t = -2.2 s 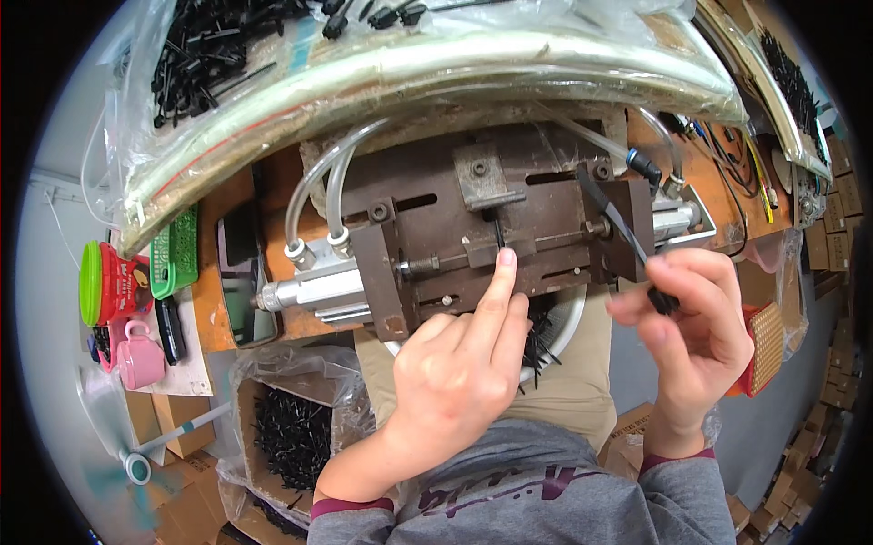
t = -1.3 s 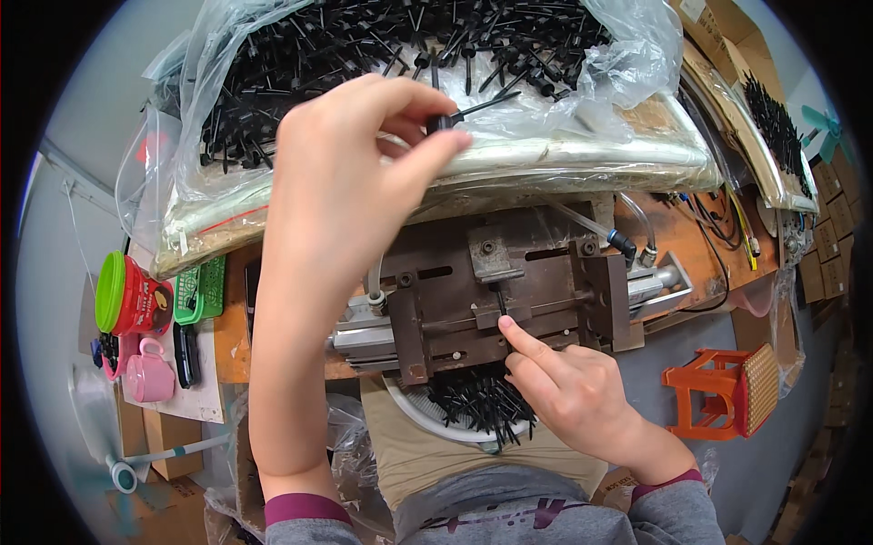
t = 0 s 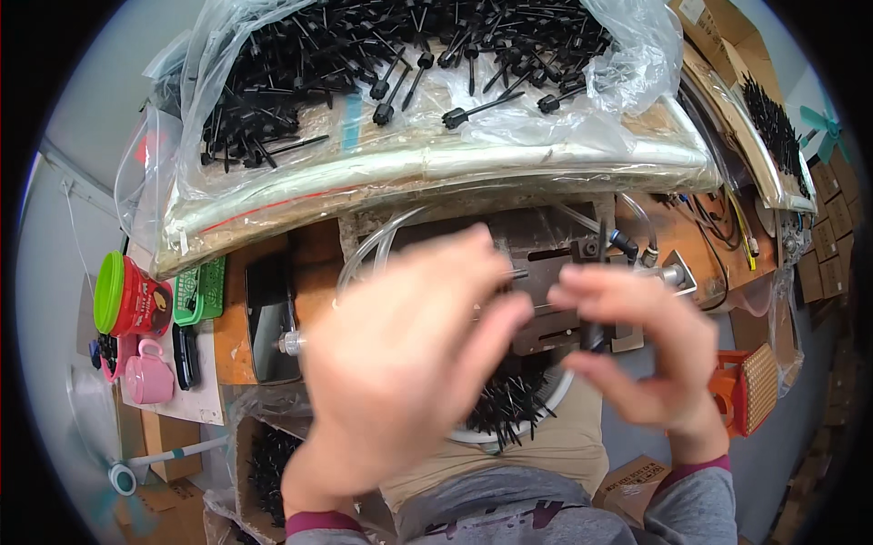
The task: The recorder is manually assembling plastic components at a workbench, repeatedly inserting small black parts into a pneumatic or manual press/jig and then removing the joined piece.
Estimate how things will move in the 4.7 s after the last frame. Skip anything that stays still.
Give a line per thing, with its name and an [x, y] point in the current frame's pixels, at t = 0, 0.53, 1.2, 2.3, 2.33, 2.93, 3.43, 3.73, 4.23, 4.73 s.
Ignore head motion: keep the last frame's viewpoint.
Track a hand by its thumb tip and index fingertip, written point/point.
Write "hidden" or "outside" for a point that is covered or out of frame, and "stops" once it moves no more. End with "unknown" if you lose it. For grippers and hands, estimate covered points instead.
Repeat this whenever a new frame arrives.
black plastic pin: [597, 311] [505, 297] hidden hidden hidden hidden hidden hidden hidden hidden
black plastic pin: [477, 109] [468, 118] [509, 298] [508, 295] [508, 295] hidden hidden hidden hidden hidden
bunch of black plastic pins: hidden hidden hidden [463, 68] [469, 53] [480, 64] [518, 46] [510, 40] [506, 25] [576, 7]
left hand: [505, 329]/[500, 293] [475, 125]/[478, 97] [515, 392]/[516, 370] [513, 378]/[512, 361] [513, 378]/[512, 361] [558, 436]/[563, 390] [480, 222]/[460, 141] [504, 104]/[489, 55] [510, 88]/[469, 16] [451, 63]/[442, 25]
right hand: [584, 344]/[586, 289] [530, 386]/[522, 368] [570, 36]/[501, 17] [480, 87]/[472, 63] [481, 75]/[475, 52] [483, 86]/[472, 47] [498, 42]/[495, 18] [508, 20]/outside [514, 6]/outside [546, 12]/[540, 5]

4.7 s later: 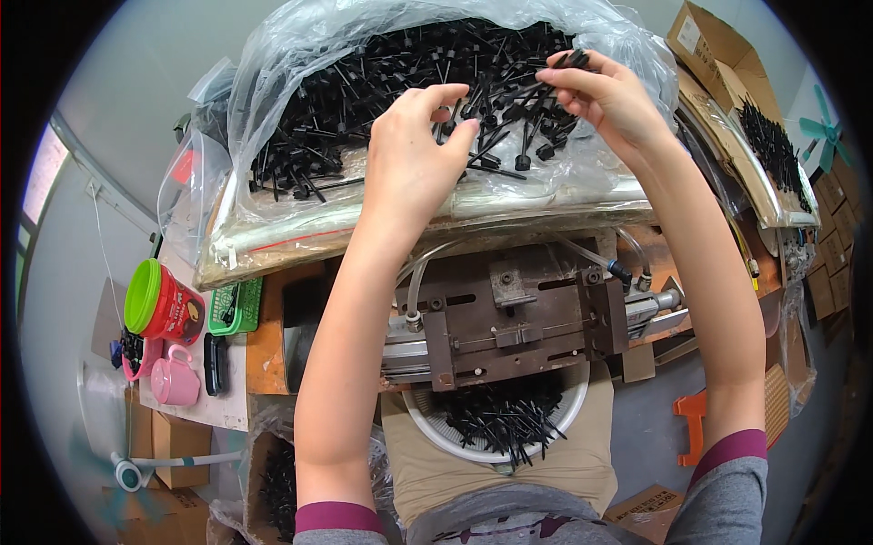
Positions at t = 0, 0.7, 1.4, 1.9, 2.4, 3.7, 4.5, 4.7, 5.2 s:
bunch of black plastic pins: [570, 65] [652, 282] [621, 358] [598, 371] [606, 371] [606, 364] [517, 324] hidden hidden
black plastic pin: [447, 125] [515, 356] [516, 325] [518, 341] hidden hidden hidden hidden hidden
black plastic pin: hidden [466, 165] [466, 165] [466, 165] [466, 165] [466, 165] [455, 155] [437, 197] [501, 352]
left hand: [469, 123]/[460, 88] [532, 416]/[525, 386] [524, 393]/[520, 376] [553, 424]/[549, 384] [520, 402]/[522, 381] [523, 402]/[524, 377] [452, 167]/[443, 151] [432, 221]/[426, 192] [518, 396]/[515, 376]
right hand: [544, 73]/[540, 66] [630, 281]/[648, 244] [589, 366]/[607, 336] [578, 406]/[574, 380] [580, 383]/[590, 361] [572, 398]/[597, 367] [531, 398]/[529, 381] [525, 339]/[533, 310] [488, 149]/[472, 135]

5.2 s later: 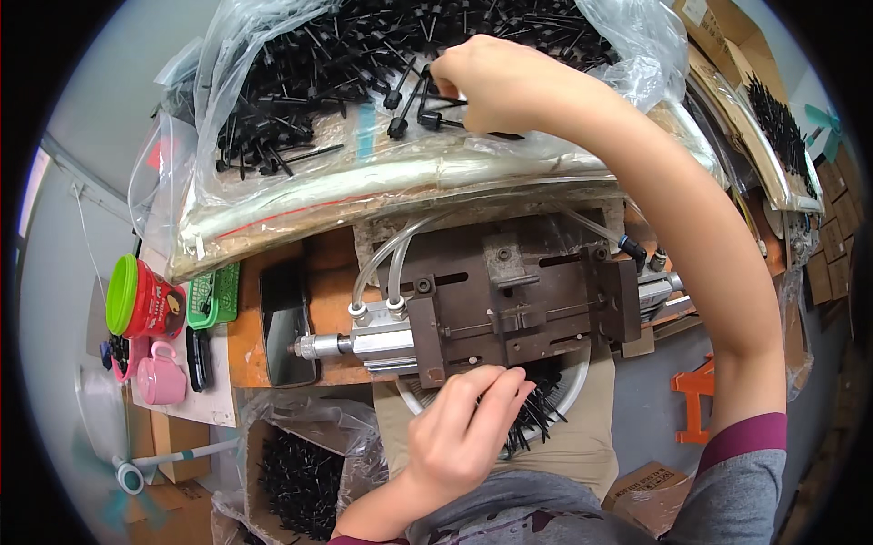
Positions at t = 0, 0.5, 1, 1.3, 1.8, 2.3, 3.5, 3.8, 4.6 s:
black plastic pin: [499, 341] [516, 304] [516, 312] hidden hidden hidden hidden hidden hidden
bunch of black plastic pins: hidden [473, 110] [576, 200] [564, 209] [609, 169] [661, 276] [613, 359] [612, 357] [517, 307]
black plastic pin: hidden hidden [509, 143] [497, 151] [478, 151] [478, 151] [478, 151] [478, 151] [466, 140]
black plastic pin: hidden hidden hidden hidden [505, 278] [517, 308] hidden hidden hidden
left hand: [519, 389]/[516, 369] [526, 383]/[523, 366] [546, 387]/[532, 343] [537, 305]/[519, 233] [522, 364]/[526, 317] [522, 387]/[526, 362] [524, 388]/[528, 363] [541, 397]/[547, 368] [523, 382]/[523, 363]
right hand: [482, 108]/[463, 93] [500, 129]/[499, 111] [581, 227]/[561, 185] [567, 258]/[555, 213] [598, 164]/[584, 137] [631, 282]/[641, 267] [615, 370]/[603, 341] [612, 358]/[607, 338] [477, 138]/[486, 125]

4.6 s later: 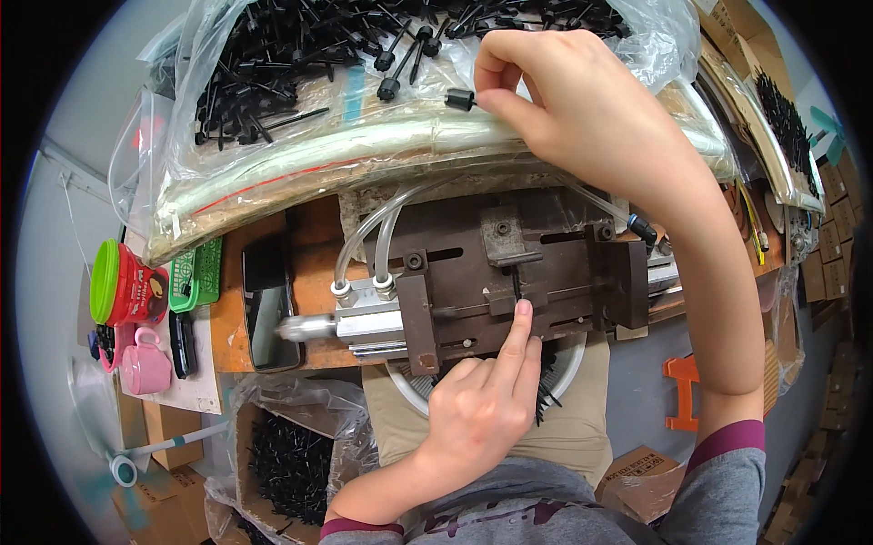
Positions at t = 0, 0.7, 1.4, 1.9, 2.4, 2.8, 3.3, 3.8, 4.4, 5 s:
black plastic pin: [471, 101] [564, 278] [520, 285] hidden hidden hidden hidden hidden hidden hidden
black plastic pin: [396, 76] [391, 78] [471, 160] [539, 290] [521, 296] [520, 287] [519, 282] hidden hidden hidden
bunch of black plastic pins: hidden hidden hidden [575, 46] [537, 32] [513, 62] [527, 65] [527, 65] [527, 65] hidden
black plastic pin: hidden hidden hidden hidden hidden hidden [572, 36] [592, 299] [516, 285] hidden
black plastic pin: hidden hidden hidden hidden hidden hidden hidden hidden [446, 81] [544, 247]
left hand: [523, 367]/[523, 347] [399, 98]/[388, 71] [485, 238]/[478, 170] [520, 400]/[531, 370] [527, 386]/[531, 361] [532, 371]/[531, 348] [530, 369]/[528, 345] [485, 94]/[484, 60] [468, 76]/[471, 25] [485, 263]/[526, 219]
right hand: [484, 98]/[493, 86] [541, 341]/[544, 285] [543, 380]/[533, 349] [625, 49]/[552, 8] [560, 51]/[519, 16] [548, 70]/[516, 27] [603, 36]/[601, 33] [578, 354]/[602, 317] [525, 371]/[536, 360] [568, 358]/[575, 287]

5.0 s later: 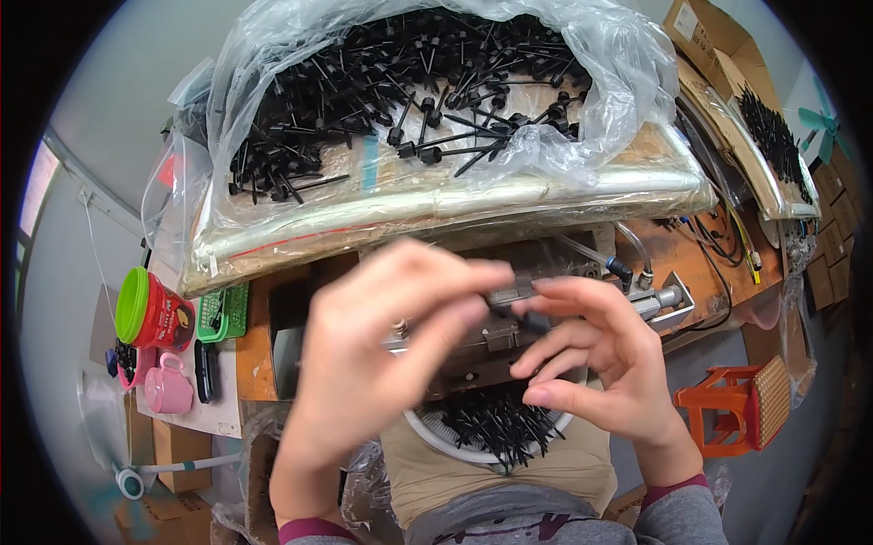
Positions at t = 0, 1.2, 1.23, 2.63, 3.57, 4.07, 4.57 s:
bunch of black plastic pins: hidden hidden hidden [582, 315] [611, 338] [657, 307] [614, 365]
black plastic pin: hidden hidden hidden [503, 412] [507, 336] hidden hidden
left hand: [463, 310]/[491, 275] [480, 425]/[465, 383] [491, 423]/[478, 385] [516, 434]/[513, 385] [536, 423]/[535, 381] [515, 410]/[518, 388] [507, 400]/[505, 376]
right hand: [534, 381]/[536, 325] [512, 251]/[527, 230] [504, 206]/[517, 181] [601, 281]/[583, 265] [621, 323]/[611, 311] [659, 313]/[624, 267] [579, 431]/[600, 371]

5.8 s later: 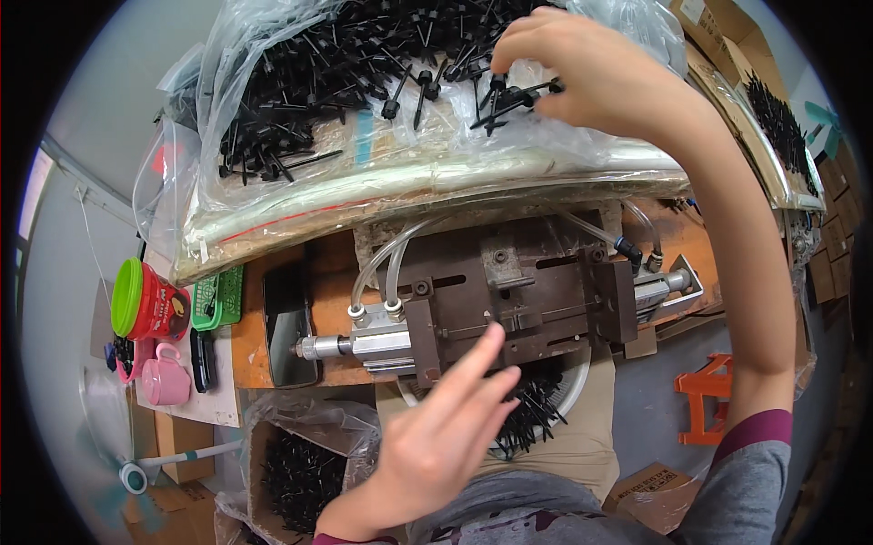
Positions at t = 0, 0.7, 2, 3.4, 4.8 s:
black plastic pin: [494, 311] [513, 303] hidden hidden hidden
bunch of black plastic pins: [518, 95] [541, 16] [473, 363] [435, 395] [455, 403]
left hand: [498, 407]/[506, 373] [522, 385]/[521, 361] [501, 368]/[504, 335] [447, 403]/[495, 403] [484, 398]/[517, 365]
right hand: [542, 89]/[504, 65] [510, 34]/[513, 32] [546, 399]/[543, 355] [528, 381]/[528, 371] [529, 421]/[517, 395]

